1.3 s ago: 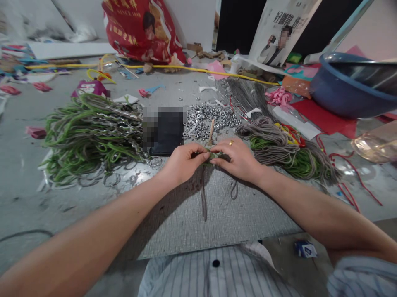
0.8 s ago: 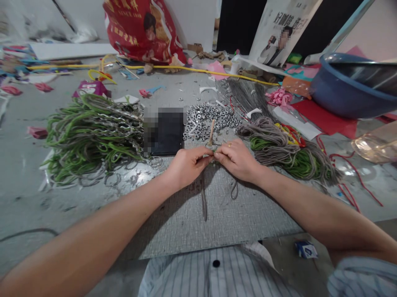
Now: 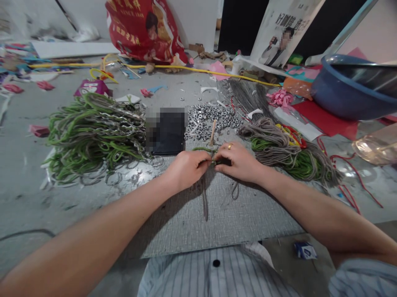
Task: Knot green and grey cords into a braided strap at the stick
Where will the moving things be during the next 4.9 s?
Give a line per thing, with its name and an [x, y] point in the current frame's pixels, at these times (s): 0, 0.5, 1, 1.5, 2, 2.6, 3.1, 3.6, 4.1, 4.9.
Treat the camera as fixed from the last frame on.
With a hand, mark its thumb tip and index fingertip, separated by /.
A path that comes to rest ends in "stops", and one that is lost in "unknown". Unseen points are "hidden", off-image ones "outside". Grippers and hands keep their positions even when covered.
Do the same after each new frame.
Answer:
left hand: [207, 162]/[211, 166] [207, 165]/[208, 169] [208, 164]/[210, 167] [207, 164]/[209, 166] [212, 167]/[213, 163] [213, 166]/[212, 163] [207, 167]/[212, 160] [203, 174]/[196, 171] [192, 170]/[191, 175] [197, 166]/[205, 166]
right hand: [214, 168]/[214, 161] [215, 167]/[214, 161] [217, 161]/[216, 161] [217, 163]/[217, 166] [219, 163]/[217, 166] [228, 155]/[227, 157] [233, 154]/[228, 153] [227, 148]/[223, 147] [228, 158]/[226, 158] [224, 160]/[218, 158]

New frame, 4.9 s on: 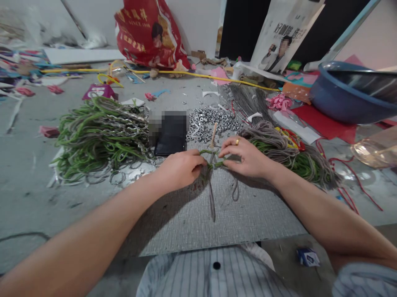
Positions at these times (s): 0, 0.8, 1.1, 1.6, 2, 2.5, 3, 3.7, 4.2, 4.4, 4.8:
left hand: [198, 167]/[206, 167] [200, 169]/[195, 169] [206, 172]/[198, 170] [203, 173]/[197, 173] [198, 172]/[194, 174] [194, 173]/[191, 177] [193, 174]/[193, 176] [193, 173]/[191, 176] [187, 172]/[185, 176] [186, 173]/[184, 176] [195, 173]/[186, 173]
right hand: [224, 162]/[219, 159] [222, 161]/[218, 160] [229, 164]/[226, 160] [231, 165]/[230, 166] [234, 162]/[236, 164] [235, 160]/[236, 162] [232, 160]/[228, 162] [233, 160]/[233, 162] [240, 159]/[233, 161] [245, 157]/[237, 160] [243, 157]/[235, 160]

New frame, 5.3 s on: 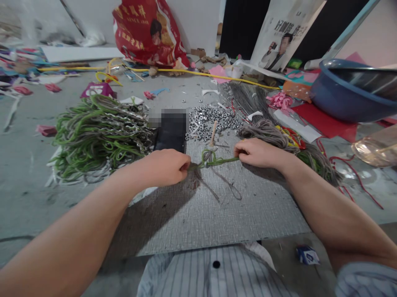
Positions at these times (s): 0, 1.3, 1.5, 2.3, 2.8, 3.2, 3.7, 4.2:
left hand: [181, 172]/[180, 175] [197, 166]/[195, 167] [193, 165]/[192, 170] [179, 165]/[175, 170] [195, 164]/[192, 168] [183, 172]/[182, 178] [166, 180]/[164, 187] [154, 170]/[151, 178]
right hand: [242, 156]/[237, 159] [218, 165]/[216, 159] [220, 162]/[217, 161] [222, 163]/[218, 160] [223, 163]/[218, 160] [228, 160]/[221, 159] [231, 160]/[221, 159] [233, 160]/[221, 158]

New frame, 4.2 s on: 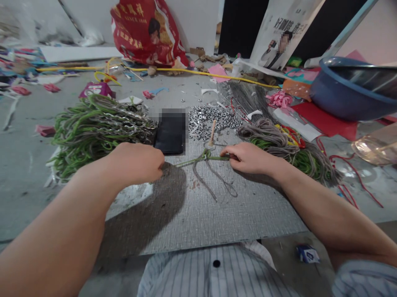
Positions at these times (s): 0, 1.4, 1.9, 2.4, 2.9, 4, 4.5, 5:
green and grey knotted cord strap: [206, 157] [207, 157] [209, 158] [208, 161] [210, 160] [214, 158] [212, 159] [210, 157]
left hand: [153, 170]/[150, 178] [190, 166]/[189, 169] [196, 163]/[206, 160] [199, 165]/[207, 160] [203, 167]/[208, 159] [209, 164]/[210, 158] [208, 163]/[209, 159] [208, 165]/[209, 162]
right hand: [232, 159]/[220, 157] [217, 160]/[217, 163] [211, 161]/[209, 158] [209, 173]/[211, 167] [211, 173]/[215, 162] [227, 176]/[219, 176] [216, 176]/[218, 179] [213, 156]/[211, 159]

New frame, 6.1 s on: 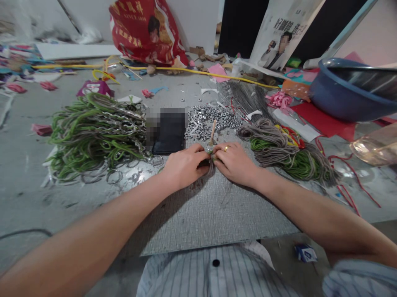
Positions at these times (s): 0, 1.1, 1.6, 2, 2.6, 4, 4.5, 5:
left hand: [206, 166]/[207, 161] [212, 181]/[211, 158] [201, 157]/[206, 157] [199, 155]/[208, 156] [214, 156]/[217, 146] [206, 154]/[207, 156] [207, 157]/[210, 159] [207, 164]/[210, 165]
right hand: [214, 161]/[214, 161] [225, 193]/[211, 147] [213, 193]/[205, 190] [204, 196]/[207, 198] [214, 151]/[214, 152] [210, 168]/[210, 165] [210, 170]/[209, 166] [211, 166]/[211, 163]

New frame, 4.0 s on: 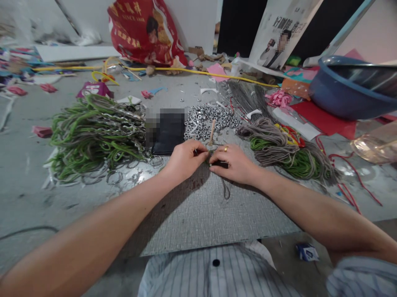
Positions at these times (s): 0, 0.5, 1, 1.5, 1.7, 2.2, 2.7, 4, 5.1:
left hand: [205, 154]/[207, 156] [207, 157]/[209, 159] [206, 164]/[209, 165] [205, 161]/[207, 166] [205, 161]/[208, 166] [206, 162]/[208, 165] [210, 167]/[211, 162] [219, 181]/[204, 151] [213, 161]/[211, 143]
right hand: [210, 168]/[210, 165] [210, 170]/[209, 166] [211, 165]/[211, 163] [213, 162]/[211, 161] [211, 167]/[211, 167] [211, 172]/[214, 173] [215, 164]/[214, 159] [221, 165]/[231, 142] [216, 163]/[214, 148]

